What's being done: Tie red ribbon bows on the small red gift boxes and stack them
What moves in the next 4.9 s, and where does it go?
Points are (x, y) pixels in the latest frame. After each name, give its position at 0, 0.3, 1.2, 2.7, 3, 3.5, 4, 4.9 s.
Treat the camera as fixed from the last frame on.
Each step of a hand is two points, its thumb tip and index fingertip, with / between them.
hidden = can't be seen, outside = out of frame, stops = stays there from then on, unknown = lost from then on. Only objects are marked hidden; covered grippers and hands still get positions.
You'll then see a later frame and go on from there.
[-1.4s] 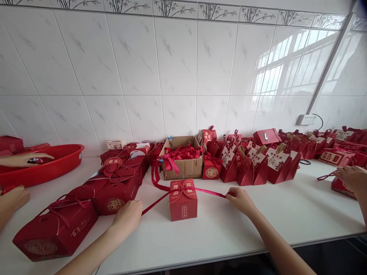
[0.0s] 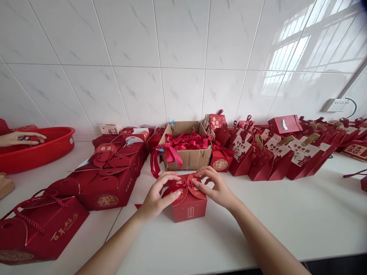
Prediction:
small red gift box: (189, 201) (189, 202) (189, 203) (187, 205) (188, 206) (188, 206) (192, 206) (196, 211)
red satin ribbon: (186, 184) (187, 186) (188, 186) (187, 190) (188, 190) (189, 190) (193, 190) (202, 192)
left hand: (179, 191)/(180, 182) (180, 187)/(178, 188) (182, 184)/(178, 189) (176, 186)/(160, 195) (177, 187)/(161, 197) (176, 187)/(163, 197) (179, 187)/(167, 200) (179, 191)/(177, 189)
right hand: (196, 184)/(195, 179) (195, 183)/(201, 186) (195, 180)/(202, 188) (201, 190)/(215, 191) (208, 208)/(207, 201) (207, 194)/(211, 195) (204, 188)/(217, 198) (210, 194)/(202, 190)

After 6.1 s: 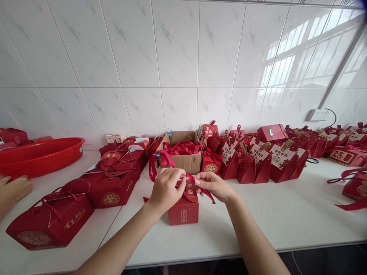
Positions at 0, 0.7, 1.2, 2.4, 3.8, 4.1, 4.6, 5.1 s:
red satin ribbon: (190, 180) (190, 183) (189, 181) (180, 182) (188, 188) stops
left hand: (183, 176)/(185, 179) (179, 178)/(182, 181) (181, 177)/(184, 176) (171, 189)/(168, 199) (180, 179)/(182, 184) (183, 184)/(184, 184) (182, 185)/(183, 186) (183, 186)/(181, 187)
right hand: (195, 184)/(194, 185) (194, 190)/(195, 186) (194, 188)/(195, 188) (183, 185)/(182, 180) (184, 184)/(185, 194) (183, 183)/(180, 188) (183, 185)/(184, 187) (186, 185)/(183, 189)

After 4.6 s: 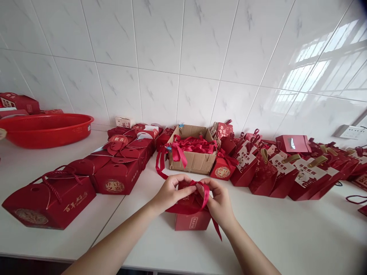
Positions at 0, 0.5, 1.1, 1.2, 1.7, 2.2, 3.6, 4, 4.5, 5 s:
small red gift box: (192, 210) (192, 210) (195, 211) (195, 212) (195, 208) (196, 202) (197, 203) (194, 207) (193, 209) (192, 211)
red satin ribbon: (201, 192) (201, 191) (202, 189) (202, 190) (201, 187) (199, 183) (202, 188) (199, 188) (200, 195) (201, 196)
right hand: (198, 186)/(197, 189) (200, 187)/(196, 190) (208, 170)/(209, 182) (208, 167)/(213, 180) (205, 179)/(207, 185) (199, 187)/(199, 183) (211, 178)/(208, 172) (206, 187)/(202, 176) (213, 186)/(215, 199) (203, 193)/(197, 192)

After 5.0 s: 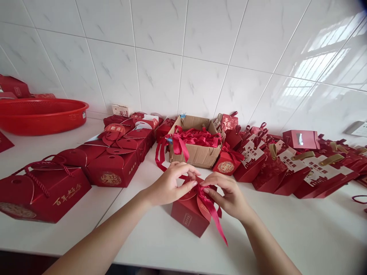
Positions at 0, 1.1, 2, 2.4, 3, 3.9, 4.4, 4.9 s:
red satin ribbon: (204, 195) (200, 192) (201, 190) (205, 189) (207, 188) (205, 187) (206, 188) (208, 191)
left hand: (195, 182)/(200, 179) (191, 186)/(195, 185) (196, 182)/(189, 190) (202, 182)/(194, 189) (205, 181)/(195, 188) (203, 183)/(187, 188) (206, 183)/(187, 186) (207, 189)/(188, 190)
right hand: (206, 191)/(200, 189) (208, 192)/(196, 198) (208, 194)/(199, 199) (210, 189)/(199, 198) (213, 183)/(219, 185) (216, 177)/(219, 178) (213, 178)/(209, 176) (214, 178)/(213, 177)

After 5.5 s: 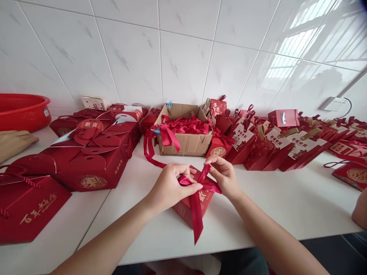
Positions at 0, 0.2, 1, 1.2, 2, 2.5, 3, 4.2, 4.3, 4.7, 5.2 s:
small red gift box: (193, 201) (193, 200) (192, 197) (193, 197) (198, 201) (201, 201) (194, 182) (254, 108) (248, 109) (235, 138) (236, 166)
red satin ribbon: (201, 183) (201, 181) (200, 183) (201, 182) (207, 181) (210, 182) (197, 166) (272, 94) (262, 95) (237, 158) (237, 190)
left hand: (201, 185)/(185, 185) (201, 175)/(187, 183) (189, 161)/(181, 183) (189, 166)/(191, 182) (193, 173)/(206, 168) (196, 193)/(200, 178) (184, 157)/(185, 156) (180, 159)/(180, 162) (181, 161)/(181, 163) (181, 162)/(181, 161) (186, 165)/(184, 162)
right hand: (207, 165)/(205, 166) (207, 167)/(205, 168) (215, 165)/(208, 164) (212, 171)/(205, 165) (201, 181)/(202, 183) (203, 179)/(202, 185) (221, 152)/(213, 157) (248, 119)/(302, 98) (239, 116)/(279, 97) (275, 106)/(292, 90) (364, 92)/(364, 80)

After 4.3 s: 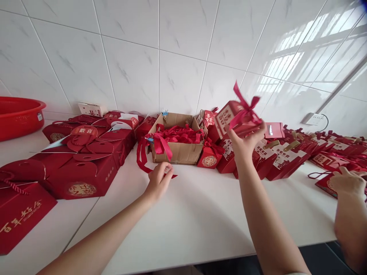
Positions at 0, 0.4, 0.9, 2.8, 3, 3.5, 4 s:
small red gift box: (236, 122) (225, 148) (226, 176) (242, 114) (223, 138) (220, 140) (218, 140)
red satin ribbon: (247, 111) (227, 167) (227, 199) (236, 92) (226, 125) (219, 127) (218, 128)
left hand: (173, 169)/(173, 171) (174, 170)/(173, 169) (178, 174)/(176, 171) (170, 178)/(178, 174) stops
right hand: (227, 129)/(259, 114) (255, 122)/(269, 110) (319, 116)/(318, 106) (233, 127)/(243, 118) (217, 141)/(227, 137) (214, 136)/(223, 125) (209, 139)/(218, 125)

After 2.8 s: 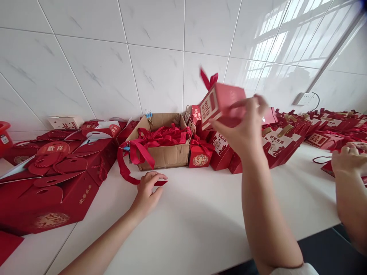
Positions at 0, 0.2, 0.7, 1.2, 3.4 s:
small red gift box: (222, 106) (208, 136) (206, 138) (204, 139) (213, 135)
red satin ribbon: (209, 81) (208, 122) (202, 124) (201, 126) (213, 121)
right hand: (215, 123)/(226, 111) (203, 140)/(214, 134) (199, 134)/(209, 120) (194, 139)/(204, 122) unknown

